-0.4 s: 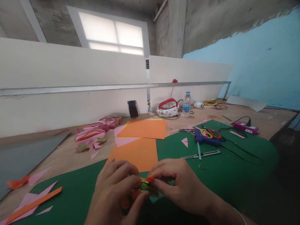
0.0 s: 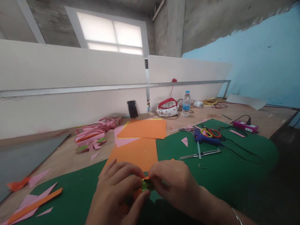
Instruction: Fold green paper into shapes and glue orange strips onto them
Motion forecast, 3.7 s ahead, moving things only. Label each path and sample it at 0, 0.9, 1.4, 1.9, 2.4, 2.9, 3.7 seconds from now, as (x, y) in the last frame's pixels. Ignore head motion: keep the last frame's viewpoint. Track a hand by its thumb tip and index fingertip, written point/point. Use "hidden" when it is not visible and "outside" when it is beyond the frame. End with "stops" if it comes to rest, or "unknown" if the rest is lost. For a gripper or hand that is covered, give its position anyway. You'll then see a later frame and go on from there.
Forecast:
folded green paper shape with orange strips: (143, 187) (141, 187) (146, 189) (142, 185) (140, 182) (140, 182) (140, 173)
left hand: (147, 189)/(142, 195) (150, 187)/(145, 193) (150, 189)/(144, 197) (148, 185)/(148, 193) (145, 186)/(144, 193) (148, 187)/(146, 195) (144, 185)/(149, 180)
right hand: (153, 175)/(151, 186) (152, 181)/(150, 184) (156, 179)/(148, 182) (149, 175)/(149, 179) (151, 176)/(142, 179) (150, 178)/(158, 186) (156, 172)/(150, 174)

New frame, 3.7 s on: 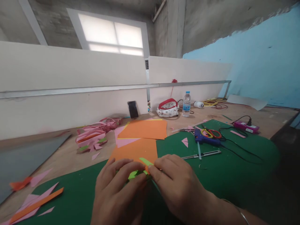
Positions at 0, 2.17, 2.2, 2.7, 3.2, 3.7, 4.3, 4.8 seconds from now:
folded green paper shape with orange strips: (140, 173) (127, 157) (126, 156) (125, 169) (126, 164) (122, 164) (131, 153) (123, 163)
left hand: (144, 185)/(150, 180) (135, 173)/(128, 153) (135, 173)/(128, 153) (141, 175)/(141, 166) (137, 164)/(141, 163) (134, 175)/(142, 162) (125, 159)/(117, 152) (118, 160)/(108, 148)
right hand: (156, 173)/(150, 174) (144, 157)/(148, 153) (143, 159)/(147, 157) (139, 168)/(138, 166) (140, 168)/(140, 167) (136, 177)/(136, 150) (143, 147)/(135, 148) (140, 176)/(127, 165)

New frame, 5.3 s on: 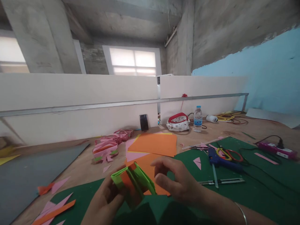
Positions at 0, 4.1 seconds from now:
right hand: (153, 178)/(150, 169) (153, 215)/(156, 194)

